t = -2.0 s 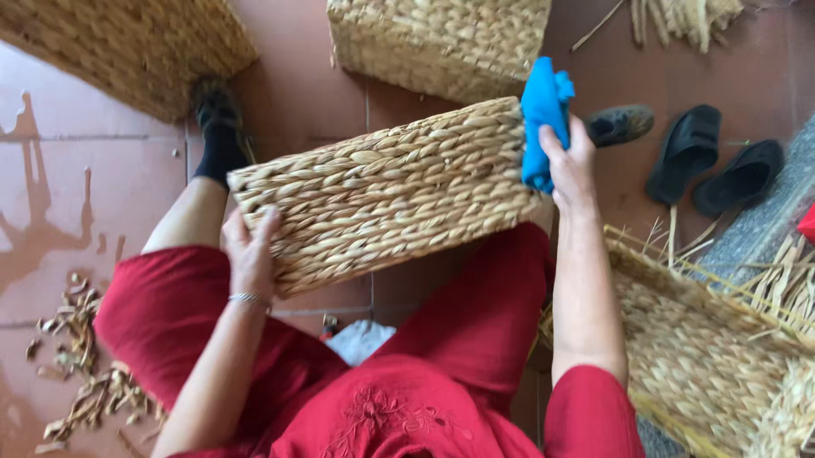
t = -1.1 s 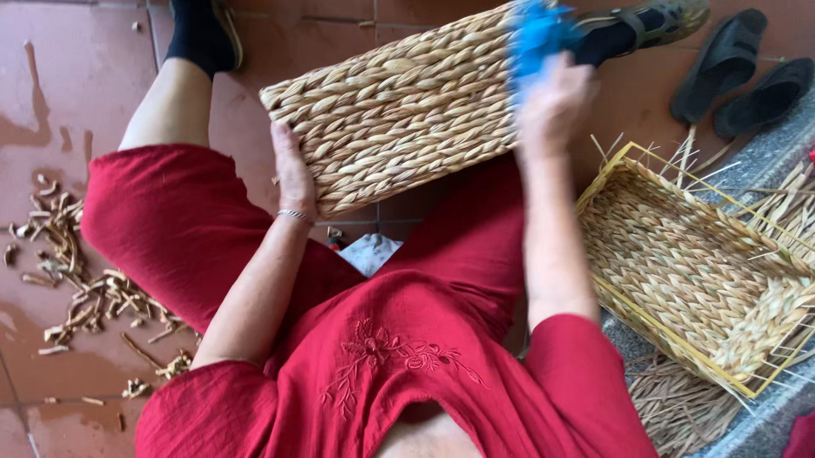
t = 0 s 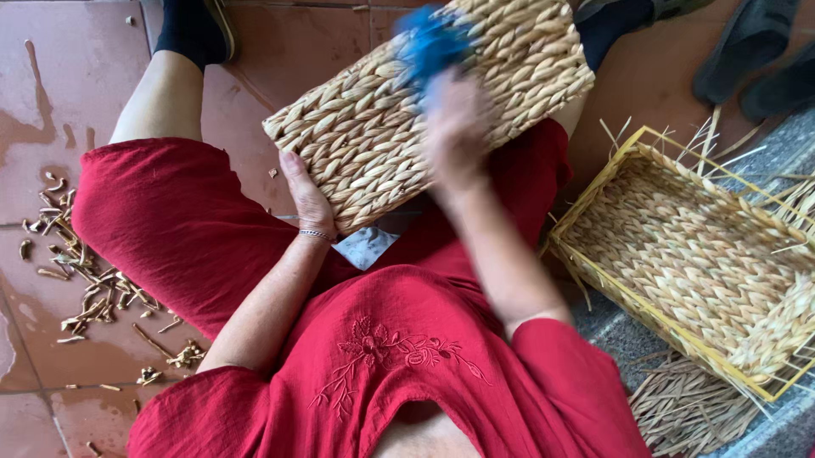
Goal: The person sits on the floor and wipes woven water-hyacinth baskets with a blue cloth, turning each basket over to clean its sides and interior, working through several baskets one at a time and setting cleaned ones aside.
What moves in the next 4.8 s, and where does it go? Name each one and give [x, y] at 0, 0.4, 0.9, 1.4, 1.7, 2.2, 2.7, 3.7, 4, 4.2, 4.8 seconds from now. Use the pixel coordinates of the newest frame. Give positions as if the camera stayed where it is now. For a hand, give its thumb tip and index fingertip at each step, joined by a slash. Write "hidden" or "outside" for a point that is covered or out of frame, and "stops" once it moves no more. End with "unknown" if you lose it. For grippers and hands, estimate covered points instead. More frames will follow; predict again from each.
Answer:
rectangular woven basket with handle slots: [427, 112] [433, 115] [426, 114] [423, 97] [433, 72] [421, 58] [421, 65] [430, 60] [413, 55] [404, 35] [406, 29]
blue cloth: [433, 47] [413, 93] [350, 145] [565, 30] [385, 98] [512, 5] [323, 116] [327, 105] outside outside outside
left hand: [286, 155]/[291, 134] [285, 156]/[288, 136] [276, 152]/[288, 137] [285, 135]/[292, 118] [283, 115]/[282, 100] [280, 87]/[277, 78] [278, 75]/[265, 74] [285, 77]/[253, 62] [274, 53]/[239, 30] [255, 23]/outside outside
right hand: [437, 98]/[438, 84] [451, 132]/[442, 117] [376, 187]/[371, 162] [557, 70]/[579, 47] [405, 142]/[403, 109] [512, 39]/[532, 23] [349, 157]/[340, 128] [381, 131]/[357, 104] [554, 14]/outside outside [486, 5]/outside

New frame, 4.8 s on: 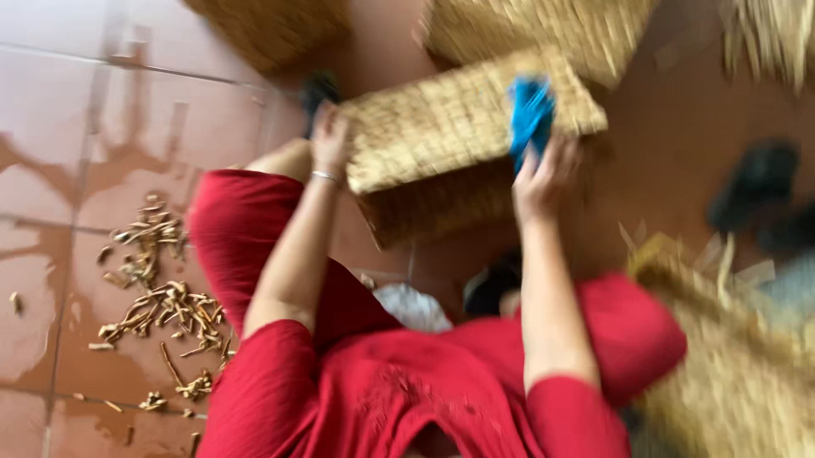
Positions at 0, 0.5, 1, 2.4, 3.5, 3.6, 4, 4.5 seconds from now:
rectangular woven basket with handle slots: [465, 140] [450, 168] [492, 173] [471, 190] [474, 185] [469, 192] [477, 202] [462, 216]
blue cloth: [531, 117] [608, 150] [673, 170] [569, 105] [359, 199] [421, 126] [389, 177] [532, 76]
left hand: [350, 103]/[341, 91] [338, 135]/[331, 130] [358, 174]/[360, 171] [358, 157]/[366, 149] [342, 183]/[359, 167] [354, 181]/[367, 168] [369, 202]/[368, 177] [355, 204]/[377, 187]
right hand: [529, 133]/[563, 113] [623, 148]/[623, 139] [677, 183]/[682, 166] [578, 109]/[592, 94] [395, 239]/[394, 223] [450, 160]/[446, 160] [410, 223]/[408, 219] [515, 104]/[536, 98]

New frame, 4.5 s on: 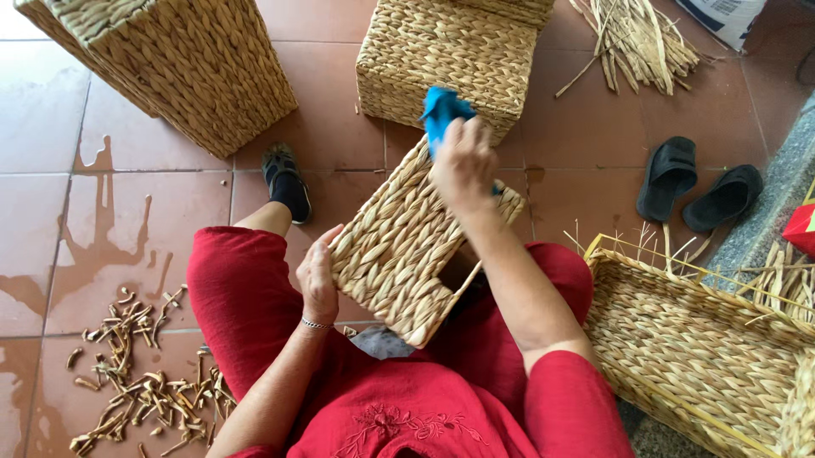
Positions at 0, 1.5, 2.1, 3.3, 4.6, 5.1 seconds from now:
rectangular woven basket with handle slots: [418, 242] [419, 250] [419, 238] [422, 215] [418, 213] [419, 200]
blue cloth: [444, 116] [435, 162] [455, 119] [420, 146] [379, 175] [380, 173]
left hand: [320, 246]/[339, 230] [317, 255]/[339, 239] [334, 249]/[349, 232] [346, 219]/[357, 206] [353, 196]/[362, 182] [354, 180]/[359, 167]
right hand: [437, 139]/[452, 131] [427, 187]/[428, 165] [447, 148]/[464, 125] [445, 175]/[454, 165] [404, 197]/[414, 180] [403, 199]/[409, 175]

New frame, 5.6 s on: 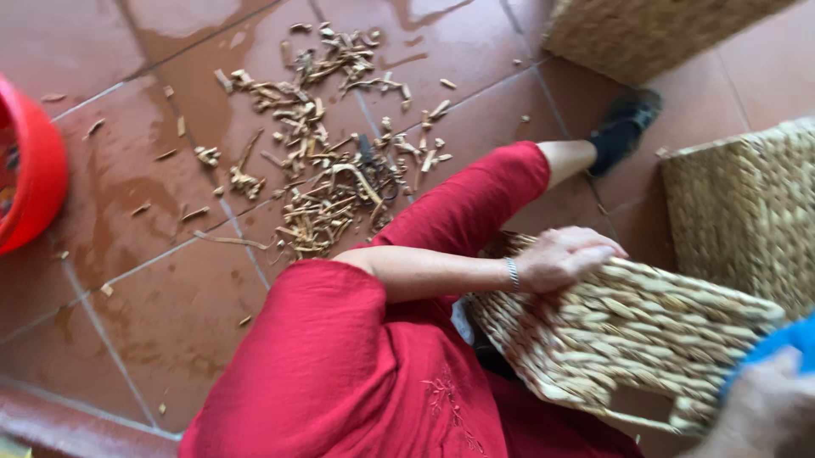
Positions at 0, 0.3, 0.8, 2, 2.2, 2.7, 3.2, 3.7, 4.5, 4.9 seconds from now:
rectangular woven basket with handle slots: [624, 341] [628, 354] [568, 343] [548, 312] [549, 305] [574, 354] [556, 335] [550, 332] [547, 333] [568, 343]
blue cloth: [580, 292] [542, 301] [699, 384] [653, 382] [645, 434] outside [530, 321] [667, 429] [652, 397] [546, 286]
left hand: [602, 249]/[615, 252] [574, 267]/[585, 262] [499, 267]/[510, 234] [491, 201]/[501, 205] [494, 199]/[501, 201] [527, 250]/[535, 253] [501, 244]/[512, 215] [511, 250]/[521, 218] [509, 249]/[520, 219] [511, 239]/[527, 216]

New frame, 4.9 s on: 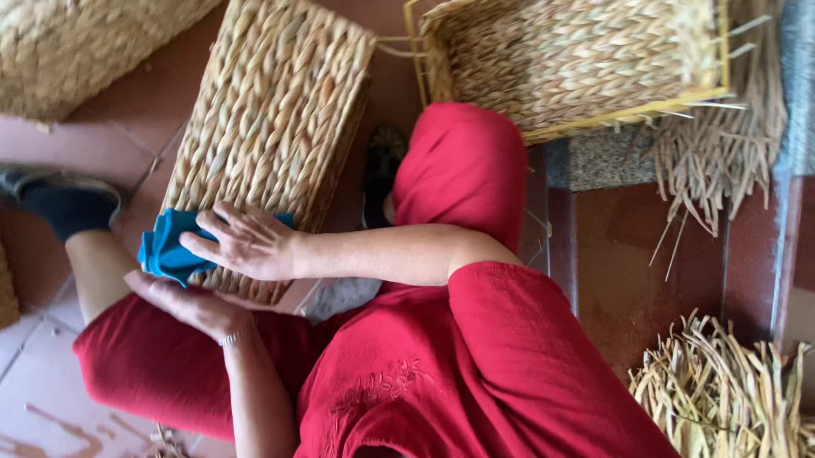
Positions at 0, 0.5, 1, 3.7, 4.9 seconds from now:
rectangular woven basket with handle slots: [270, 134] [275, 136] [269, 136] [256, 122] [282, 153]
blue cloth: [181, 246] [217, 231] [209, 236] [183, 220] [353, 9]
unfinished woven basket with yellow frame: [573, 57] [573, 57] [531, 93] outside hidden
left hand: [173, 278]/[145, 266] [233, 214]/[140, 220] [219, 224]/[131, 227] [179, 216]/[119, 198] [213, 241]/[189, 245]
right hand: [215, 264]/[184, 239] [521, 126]/[521, 124] [551, 103]/[543, 114] outside [343, 18]/outside

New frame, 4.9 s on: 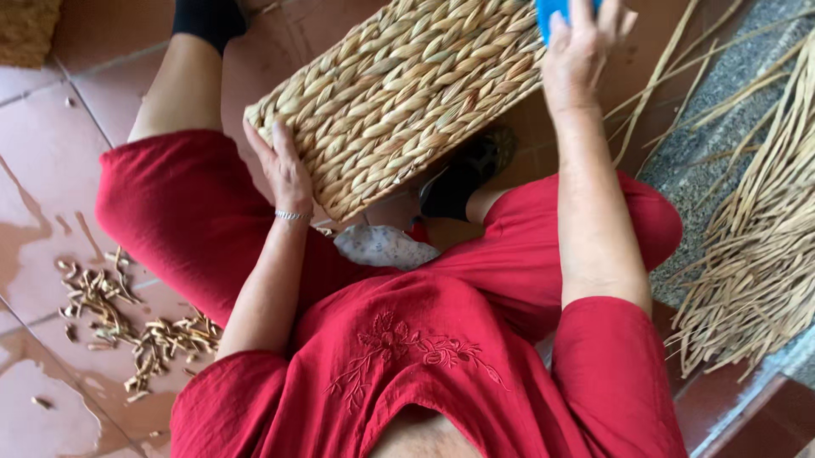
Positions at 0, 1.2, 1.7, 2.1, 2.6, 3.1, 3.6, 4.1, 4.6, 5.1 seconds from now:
rectangular woven basket with handle slots: [407, 99] [425, 83] [425, 83] [425, 83] [420, 80] [415, 85] [435, 88] [420, 81] [403, 55] [418, 61]
blue cloth: [560, 15] [379, 101] [320, 137] [411, 76] [321, 131] outside [374, 114] outside [622, 21] [502, 25]
left hand: [276, 127]/[247, 113] [351, 110]/[362, 75] [265, 115]/[344, 105] [296, 115]/[288, 88] [254, 101]/[247, 81] [278, 105]/[262, 88] [270, 110]/[275, 113] [258, 110]/[305, 100] [307, 133]/[261, 81] [354, 119]/[294, 88]
right hand: [545, 16]/outside [417, 109]/[414, 92] [348, 177]/[374, 95] [448, 110]/[466, 99] [374, 147]/[369, 123] outside [432, 126]/[423, 114] outside [635, 8]/[606, 18] [482, 61]/[491, 62]

